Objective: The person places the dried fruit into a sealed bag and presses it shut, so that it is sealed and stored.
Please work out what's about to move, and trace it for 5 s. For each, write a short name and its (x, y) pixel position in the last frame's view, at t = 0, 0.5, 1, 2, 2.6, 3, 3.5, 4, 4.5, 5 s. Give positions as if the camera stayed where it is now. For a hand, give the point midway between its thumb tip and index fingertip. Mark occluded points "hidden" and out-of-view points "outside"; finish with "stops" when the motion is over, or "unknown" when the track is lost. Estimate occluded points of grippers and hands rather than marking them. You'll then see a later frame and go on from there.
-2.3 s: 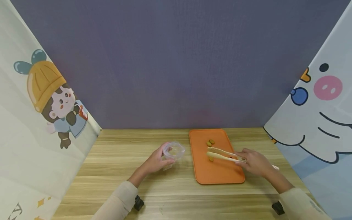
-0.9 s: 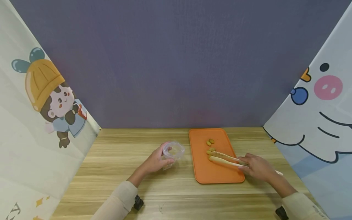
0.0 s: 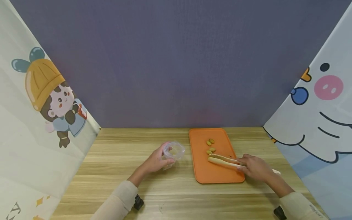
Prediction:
cream plastic tongs: (235, 163) (235, 161) (234, 159) (229, 151) (221, 146) (215, 144) (208, 143) (201, 145) (202, 145) (210, 144)
yellow-brown dried fruit: (210, 157) (210, 156) (209, 153) (204, 145) (197, 142) (190, 139) (182, 140) (175, 143) (177, 152) (179, 151)
right hand: (239, 165) (239, 164) (238, 160) (233, 153) (226, 148) (219, 145) (211, 145) (203, 147) (205, 147) (212, 146)

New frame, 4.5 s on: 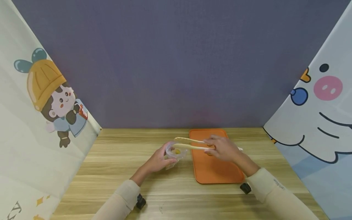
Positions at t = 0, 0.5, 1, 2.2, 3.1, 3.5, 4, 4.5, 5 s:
cream plastic tongs: (202, 145) (210, 144) (218, 145) (231, 155) (234, 158) (234, 159) (234, 158) stops
right hand: (205, 147) (212, 146) (221, 147) (234, 157) (238, 160) (238, 160) stops

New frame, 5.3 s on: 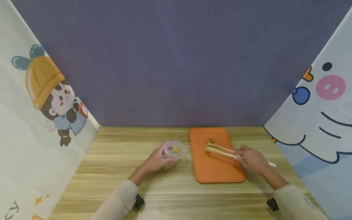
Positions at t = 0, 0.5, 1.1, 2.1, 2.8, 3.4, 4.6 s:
cream plastic tongs: (232, 154) (232, 152) (230, 149) (221, 143) (212, 144) (209, 145) (222, 146)
yellow-brown dried fruit: (207, 147) (207, 144) (204, 141) (194, 138) (185, 141) (182, 144) (177, 151)
right hand: (236, 156) (236, 153) (234, 150) (226, 146) (217, 146) (213, 147) (225, 147)

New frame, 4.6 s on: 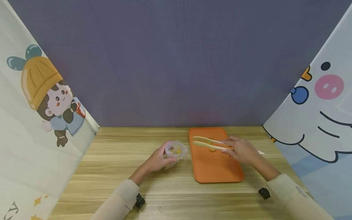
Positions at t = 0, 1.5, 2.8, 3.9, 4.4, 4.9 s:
cream plastic tongs: (221, 145) (234, 150) (237, 155) (235, 153) (234, 151) (230, 150)
yellow-brown dried fruit: (212, 150) (212, 150) (211, 148) (210, 146) (207, 144) (203, 143)
right hand: (224, 147) (237, 152) (241, 157) (240, 155) (238, 153) (234, 151)

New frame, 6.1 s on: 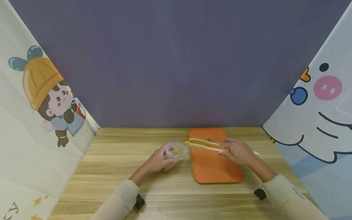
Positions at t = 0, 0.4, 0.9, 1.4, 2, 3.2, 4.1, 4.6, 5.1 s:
cream plastic tongs: (217, 147) (211, 147) (205, 147) (206, 145) (214, 142) (224, 147) (228, 148) stops
yellow-brown dried fruit: (188, 142) (183, 144) (177, 146) (177, 152) (176, 153) (176, 153) hidden hidden hidden
right hand: (219, 149) (215, 149) (208, 149) (210, 147) (217, 145) (227, 147) (231, 149) stops

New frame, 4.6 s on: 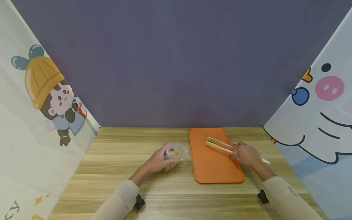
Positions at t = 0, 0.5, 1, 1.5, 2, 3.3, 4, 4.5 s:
cream plastic tongs: (230, 149) (230, 150) (230, 150) (231, 150) (231, 149) (222, 148) (212, 148) (207, 150)
yellow-brown dried fruit: (209, 142) (209, 142) (209, 142) (209, 142) (208, 141) (197, 140) (186, 142) (182, 145)
right hand: (233, 151) (233, 151) (233, 151) (234, 151) (233, 150) (226, 150) (216, 151) (212, 152)

